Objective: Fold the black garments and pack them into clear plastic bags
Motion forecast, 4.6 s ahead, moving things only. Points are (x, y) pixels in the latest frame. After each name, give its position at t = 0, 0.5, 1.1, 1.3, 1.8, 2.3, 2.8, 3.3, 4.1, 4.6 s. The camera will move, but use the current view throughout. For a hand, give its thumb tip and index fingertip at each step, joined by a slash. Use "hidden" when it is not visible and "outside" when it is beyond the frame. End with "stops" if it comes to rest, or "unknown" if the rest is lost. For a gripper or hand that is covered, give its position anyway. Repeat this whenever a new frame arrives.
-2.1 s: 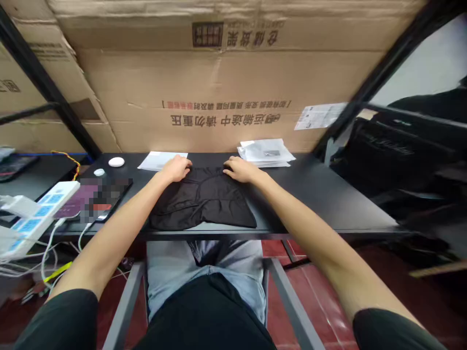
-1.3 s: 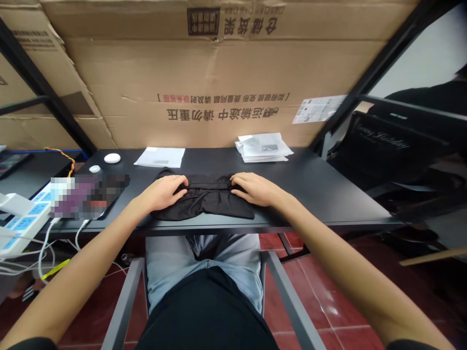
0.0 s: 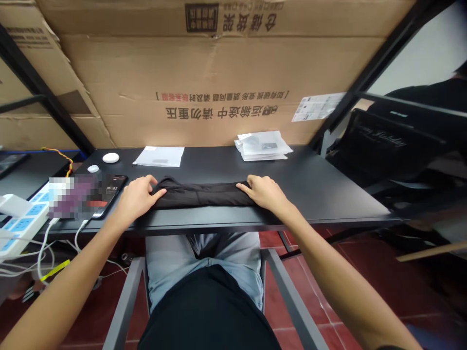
black garment: (201, 194) (198, 195) (205, 194) (208, 192) (204, 193) (198, 191) (215, 197) (207, 192) (216, 201) (233, 182)
translucent plastic bag: (160, 157) (160, 157) (160, 157) (160, 157) (160, 157) (160, 157) (160, 157) (160, 157) (160, 157) (180, 167)
left hand: (165, 189)/(157, 187) (160, 199)/(149, 204) (176, 178)/(171, 173) (199, 186)/(199, 183) (199, 195)/(190, 191) (188, 187)/(179, 190) (214, 199)/(212, 196) (207, 196)/(196, 196) (171, 171)/(171, 164) (168, 178)/(170, 177)
right hand: (238, 184)/(249, 189) (198, 214)/(189, 197) (180, 212)/(176, 192) (216, 188)/(207, 172) (217, 200)/(206, 204) (207, 211)/(190, 205) (224, 199)/(212, 191) (223, 201)/(213, 196) (232, 204)/(209, 189) (240, 191)/(231, 168)

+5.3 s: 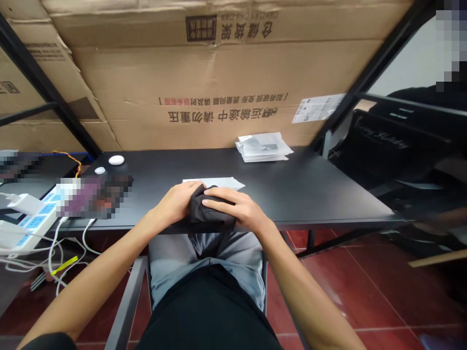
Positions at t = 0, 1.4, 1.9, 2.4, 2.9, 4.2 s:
black garment: (209, 208) (207, 190) hidden hidden hidden hidden
translucent plastic bag: (215, 184) (208, 181) (210, 181) (206, 182) (211, 188) (263, 141)
left hand: (197, 197)/(206, 195) (194, 192)/(189, 189) (196, 190)/(185, 200) (195, 195)/(186, 201) (188, 200)/(178, 204) (188, 192)/(184, 179)
right hand: (220, 209)/(202, 203) (214, 194)/(209, 193) (192, 198)/(192, 195) (206, 195)/(204, 199) (246, 194)/(241, 194) (253, 154)/(252, 146)

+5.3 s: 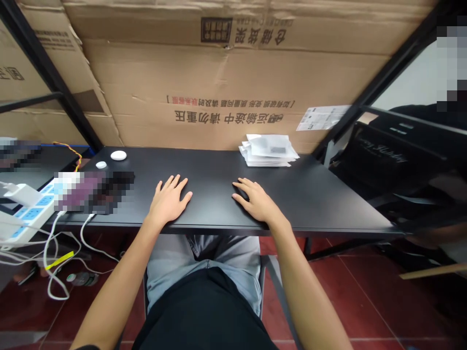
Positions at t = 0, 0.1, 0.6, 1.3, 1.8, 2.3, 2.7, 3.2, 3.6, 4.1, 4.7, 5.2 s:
translucent plastic bag: (271, 146) (271, 146) (271, 146) (271, 146) (271, 146) (271, 146) (271, 146) (271, 146) (271, 146) (271, 146) (265, 143) (229, 167)

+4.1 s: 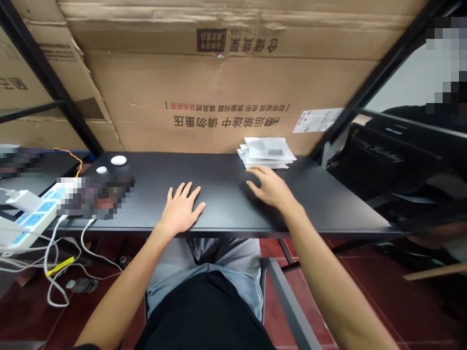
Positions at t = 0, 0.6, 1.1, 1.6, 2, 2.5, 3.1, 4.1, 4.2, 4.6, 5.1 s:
black garment: hidden hidden hidden hidden hidden hidden hidden hidden hidden (206, 214) (232, 197)
translucent plastic bag: (269, 149) (263, 146) (227, 170) (205, 189) (199, 187) (207, 187) (214, 186) (218, 184) (215, 184) (202, 183) (189, 175)
left hand: (202, 201)/(199, 187) (203, 201)/(199, 187) (203, 199)/(198, 174) (184, 197)/(192, 195) (229, 202)/(227, 203) (212, 196)/(211, 201) (198, 200)/(196, 193) (202, 176)/(191, 178) (198, 181)/(192, 180) (178, 181)/(181, 175) (201, 180)/(196, 171)
right hand: (249, 181)/(244, 169) (269, 155)/(263, 146) (238, 178)/(226, 169) (238, 201)/(231, 202) (235, 202)/(229, 206) (238, 201)/(231, 203) (245, 196)/(239, 198) (224, 198)/(211, 187) (224, 195)/(211, 187) (225, 213)/(207, 213) (254, 197)/(237, 198)

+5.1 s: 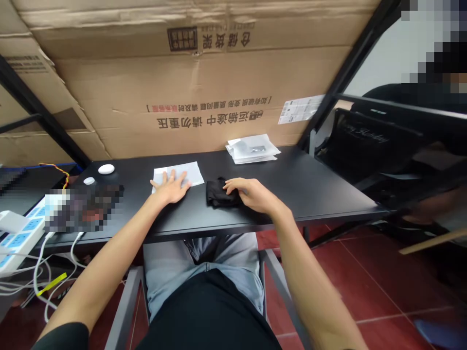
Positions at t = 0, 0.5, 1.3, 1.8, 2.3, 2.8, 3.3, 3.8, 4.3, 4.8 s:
black garment: (221, 193) (223, 191) (205, 192) (205, 190) (202, 189) (195, 189) (198, 204) stops
translucent plastic bag: (178, 176) (169, 165) stops
left hand: (191, 180)/(186, 171) (208, 178)/(203, 164) (180, 195)/(180, 189) (180, 185)/(183, 176) (166, 185)/(169, 179) (156, 186)/(158, 185) (175, 195)/(179, 189) (180, 173)/(186, 167) (184, 208)/(183, 189) (185, 211)/(183, 190)
right hand: (243, 191)/(227, 193) (246, 180)/(236, 181) (228, 193)/(227, 197) (230, 191)/(229, 195) (231, 181)/(228, 181) (238, 175)/(237, 175) (231, 194)/(227, 188) (229, 166)/(227, 164) (212, 218)/(210, 191) (233, 184)/(228, 168)

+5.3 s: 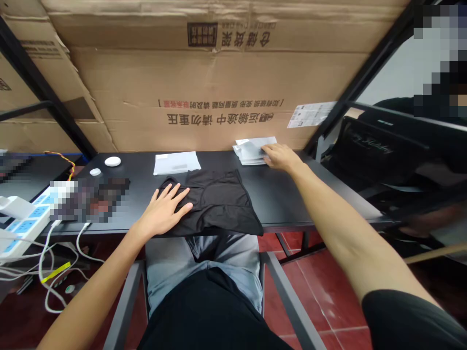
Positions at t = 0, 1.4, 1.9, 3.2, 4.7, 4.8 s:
translucent plastic bag: (255, 148) (213, 187) (207, 187) (218, 186) (205, 157) (192, 151)
left hand: (190, 204)/(190, 189) (200, 198)/(207, 191) (240, 192)/(240, 193) (204, 187)/(200, 190) (183, 155)/(179, 156) (173, 151)/(170, 150)
right hand: (263, 157)/(261, 152) (242, 196)/(238, 197) (246, 194)/(243, 198) (247, 194)/(245, 196) (235, 193)/(221, 185) (240, 189)/(229, 181)

